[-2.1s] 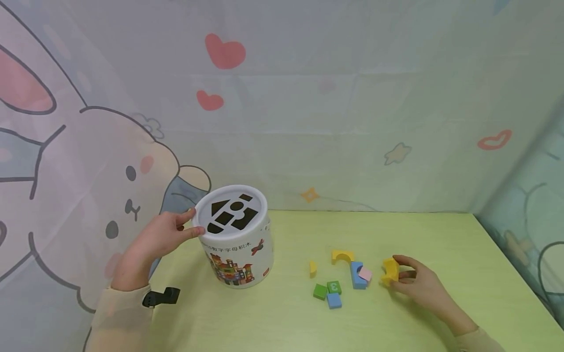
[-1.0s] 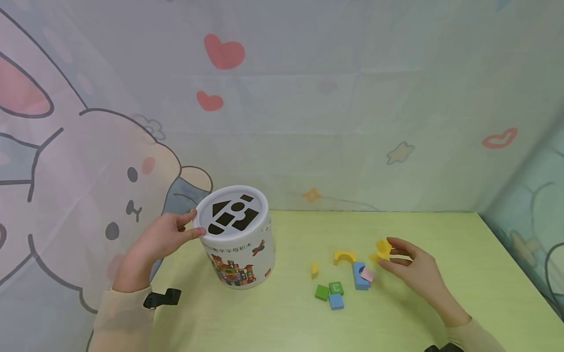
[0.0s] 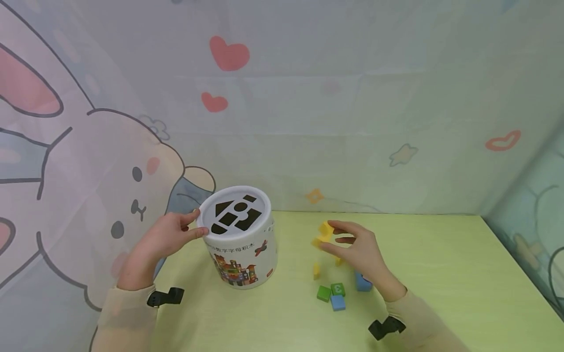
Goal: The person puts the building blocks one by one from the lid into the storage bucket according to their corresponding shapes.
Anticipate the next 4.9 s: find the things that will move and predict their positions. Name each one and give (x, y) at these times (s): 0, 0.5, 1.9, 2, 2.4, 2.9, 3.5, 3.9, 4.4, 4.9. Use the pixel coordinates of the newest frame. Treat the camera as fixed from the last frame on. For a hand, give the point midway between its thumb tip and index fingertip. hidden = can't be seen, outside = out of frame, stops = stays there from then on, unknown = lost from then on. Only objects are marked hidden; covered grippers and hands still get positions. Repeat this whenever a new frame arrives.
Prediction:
yellow arch block: (323, 235) (298, 224) (257, 210) (255, 210) (250, 212) (249, 214) (249, 214) (248, 215) (248, 215) hidden
right hand: (320, 230) (294, 222) (254, 208) (254, 208) (249, 211) stops

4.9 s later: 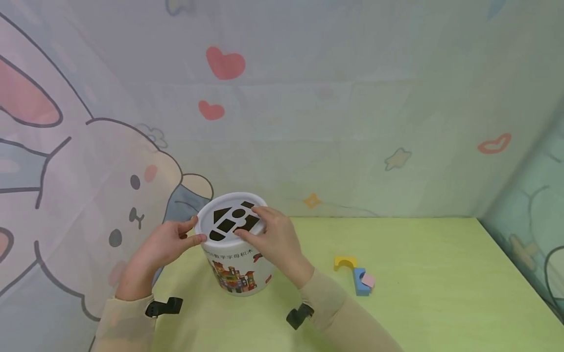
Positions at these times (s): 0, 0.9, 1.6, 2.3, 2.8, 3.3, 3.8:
right hand: (244, 218) (285, 221) (330, 246) (335, 251) (341, 246) (345, 246) (345, 248)

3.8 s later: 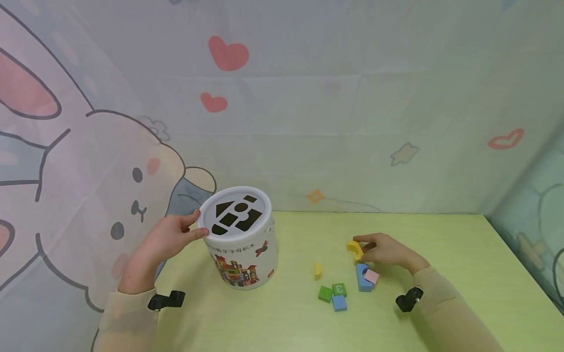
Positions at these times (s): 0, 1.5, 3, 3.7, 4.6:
yellow arch block: (356, 250) (356, 252) (343, 233) (314, 221) (276, 213)
right hand: (348, 245) (349, 245) (337, 229) (311, 218) (276, 211)

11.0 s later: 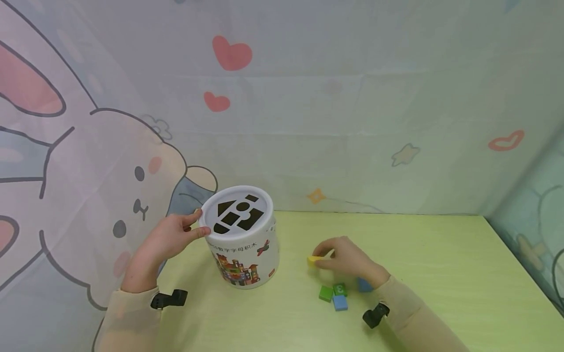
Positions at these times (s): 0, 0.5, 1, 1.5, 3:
small yellow semicircle block: (315, 261) (310, 248) (304, 237) (293, 227) (237, 216)
right hand: (309, 256) (306, 243) (301, 233) (291, 224) (240, 214)

